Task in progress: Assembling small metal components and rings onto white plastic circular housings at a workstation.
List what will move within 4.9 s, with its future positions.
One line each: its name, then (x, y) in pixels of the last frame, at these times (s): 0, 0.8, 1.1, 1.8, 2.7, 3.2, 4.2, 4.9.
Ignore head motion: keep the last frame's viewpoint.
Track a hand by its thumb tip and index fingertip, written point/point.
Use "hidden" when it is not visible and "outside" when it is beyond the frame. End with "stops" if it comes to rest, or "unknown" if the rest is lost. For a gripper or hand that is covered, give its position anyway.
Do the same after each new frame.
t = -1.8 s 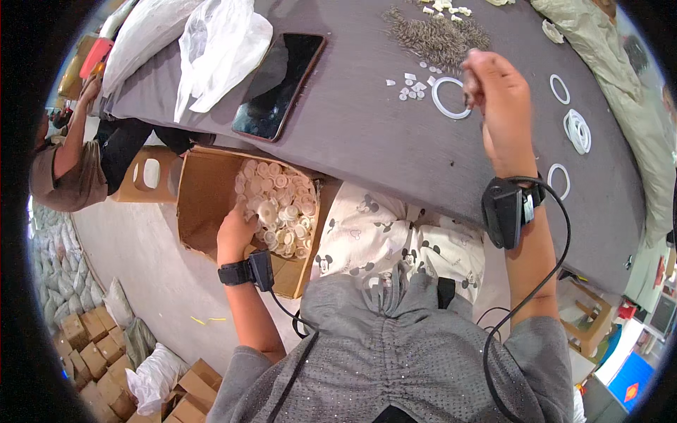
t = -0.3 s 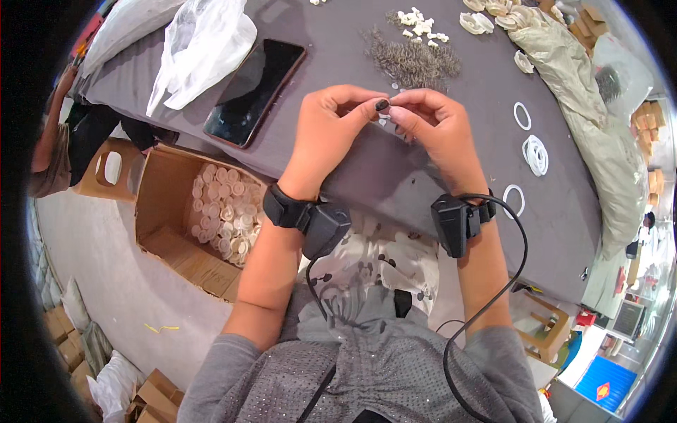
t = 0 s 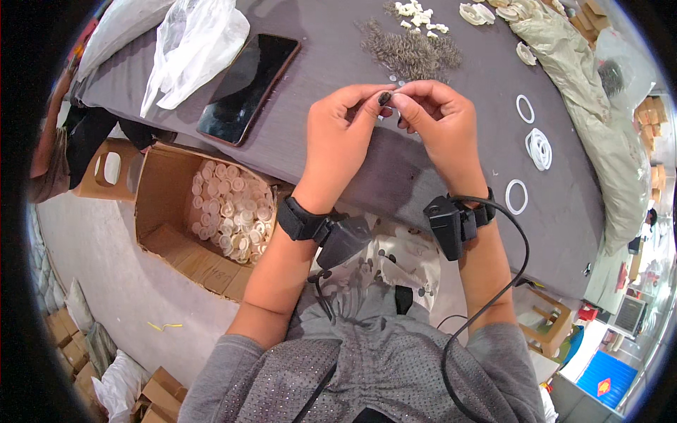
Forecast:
white plastic circular housing: (472, 14) (472, 14) (472, 14) (472, 14) (472, 14) (472, 14) (484, 16) (502, 36)
left hand: (382, 98)/(388, 90) (382, 104)/(390, 105) (387, 104)/(398, 108) (377, 105)/(389, 109) (372, 101)/(380, 98) (391, 102)/(388, 102) (463, 25)/(463, 12) (481, 25)/(472, 20)
right hand: (399, 101)/(397, 96) (406, 104)/(393, 109) (408, 103)/(397, 105) (400, 109)/(388, 107) (402, 106)/(397, 104) (412, 99)/(404, 94) (475, 107)/(478, 106) (481, 92)/(480, 94)

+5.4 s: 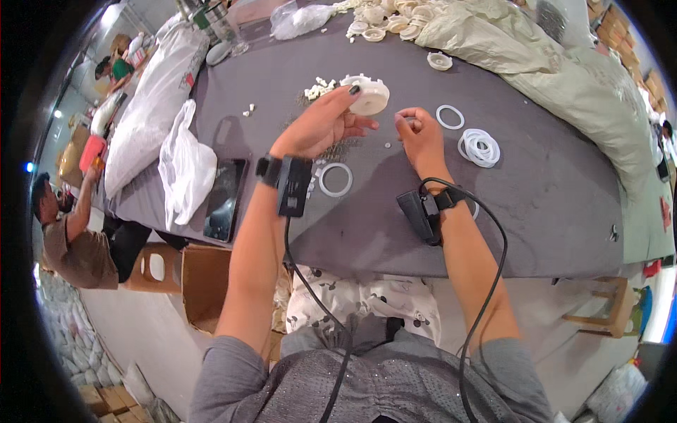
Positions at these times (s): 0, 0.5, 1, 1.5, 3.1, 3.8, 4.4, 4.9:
white plastic circular housing: (366, 96) (275, 211) (277, 207) (277, 203) (294, 190) (298, 199) stops
small white plastic pin: hidden hidden hidden (330, 92) (321, 161) (321, 164) (329, 149) (317, 168)
left hand: (352, 90)/(370, 97) (288, 217)/(285, 178) (302, 209)/(298, 174) (303, 202)/(297, 167) (317, 178)/(313, 162) (310, 177)/(315, 171) (316, 178)/(315, 173) (314, 181)/(312, 171)
right hand: (398, 120)/(398, 121) (388, 128)/(389, 124) (341, 100)/(341, 88) (329, 96)/(335, 91) (323, 153)/(328, 165) (323, 170)/(323, 161) (329, 153)/(330, 145) (319, 167)/(323, 161)

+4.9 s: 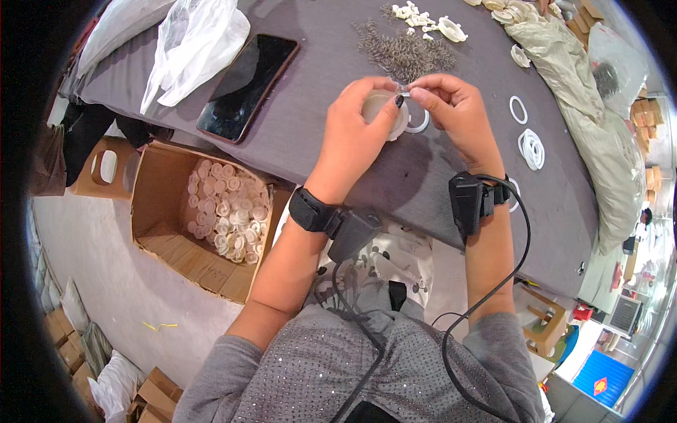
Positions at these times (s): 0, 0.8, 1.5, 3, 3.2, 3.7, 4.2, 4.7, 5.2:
white plastic circular housing: (385, 114) (388, 100) (384, 96) (373, 92) (374, 92) (380, 92) (387, 92) (379, 103) (374, 105)
small white plastic pin: (407, 93) (391, 104) (395, 100) (384, 94) (386, 95) (386, 100) hidden hidden hidden
small metal spring: (402, 90) (388, 103) hidden hidden hidden hidden hidden hidden hidden
left hand: (393, 105)/(390, 92) (383, 109)/(378, 65) (383, 99)/(382, 73) (375, 94)/(368, 69) (376, 94)/(370, 68) (380, 94)/(372, 66) (392, 107)/(388, 78) (382, 109)/(381, 84) (372, 106)/(371, 94)
right hand: (417, 94)/(414, 88) (398, 116)/(403, 104) (407, 108)/(401, 93) (388, 106)/(392, 88) (391, 107)/(396, 92) (394, 104)/(391, 98) (395, 100)/(398, 96) (388, 109)/(393, 87) (386, 115)/(388, 94)

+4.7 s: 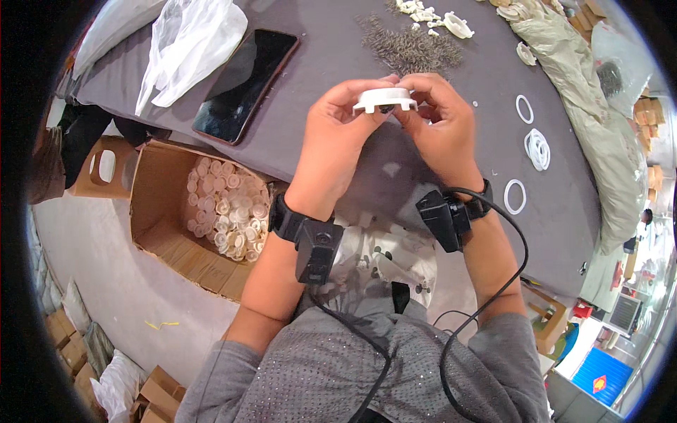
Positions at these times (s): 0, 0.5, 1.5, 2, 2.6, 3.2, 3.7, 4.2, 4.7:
white plastic circular housing: (385, 102) (380, 104) (355, 121) (350, 148) (345, 154) (346, 161) (339, 165) stops
small translucent cap: hidden hidden (411, 107) (370, 139) (366, 137) (362, 150) (360, 151) (362, 148) hidden
left hand: (388, 108)/(388, 82) (378, 105)/(376, 92) (350, 121)/(365, 86) (344, 145)/(357, 104) (357, 152)/(345, 113) (347, 156)/(344, 121) (337, 149)/(334, 125) (348, 165)/(340, 126) (348, 168)/(343, 128)
right hand: (394, 109)/(400, 86) (393, 115)/(394, 93) (420, 112)/(417, 106) (383, 147)/(378, 135) (375, 150)/(375, 135) (371, 161)/(365, 145) (372, 158)/(368, 148) (372, 156)/(376, 141) (372, 164)/(371, 149)

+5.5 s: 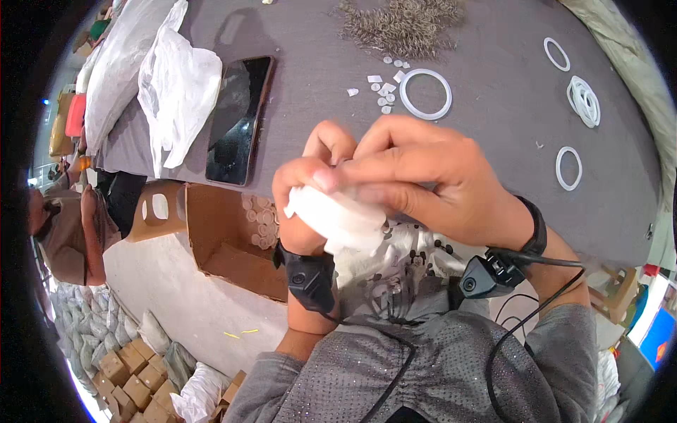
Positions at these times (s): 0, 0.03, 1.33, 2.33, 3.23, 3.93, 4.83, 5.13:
white plastic circular housing: (336, 217) (337, 219) (339, 245) (343, 266) (359, 270) (367, 248) (352, 199) (350, 187)
small translucent cap: hidden hidden (352, 217) (350, 236) (362, 245) (372, 254) (360, 213) (350, 203)
left hand: (345, 210)/(326, 183) (343, 215)/(324, 189) (371, 273)/(352, 261) (353, 261)/(330, 249) (386, 286)/(366, 294) (393, 280)/(381, 305) (327, 292)/(272, 135) (346, 223)/(294, 131)
right hand: (369, 195)/(340, 175) (368, 200)/(339, 177) (364, 228)/(335, 206) (390, 242)/(371, 226) (410, 273)/(383, 232) (403, 316)/(365, 189) (378, 257)/(359, 149) (371, 239)/(348, 150)

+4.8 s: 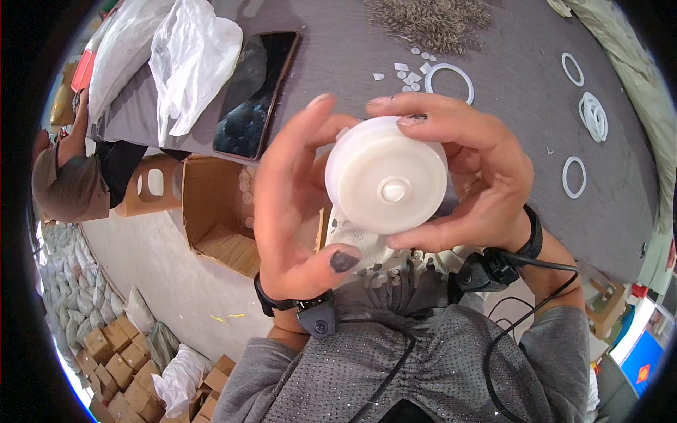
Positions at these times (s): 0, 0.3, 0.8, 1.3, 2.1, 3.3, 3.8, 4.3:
white plastic circular housing: (386, 177) (381, 165) (387, 162) (394, 164) (400, 176) (380, 143) (394, 158) (402, 174)
small translucent cap: (394, 191) (380, 182) (394, 176) (404, 177) (410, 189) (387, 161) (403, 178) (413, 199)
left hand: (351, 272)/(309, 100) (374, 202)/(329, 101) (384, 192)/(355, 113) (398, 198)/(365, 118) (406, 200)/(375, 126) (369, 160)/(329, 102) (385, 175)/(356, 114) (394, 191)/(372, 130)
right hand: (397, 242)/(402, 126) (390, 223)/(387, 126) (404, 192)/(399, 122) (416, 189)/(409, 128) (421, 202)/(411, 139) (408, 174)/(387, 133) (417, 183)/(407, 144) (421, 206)/(414, 146)

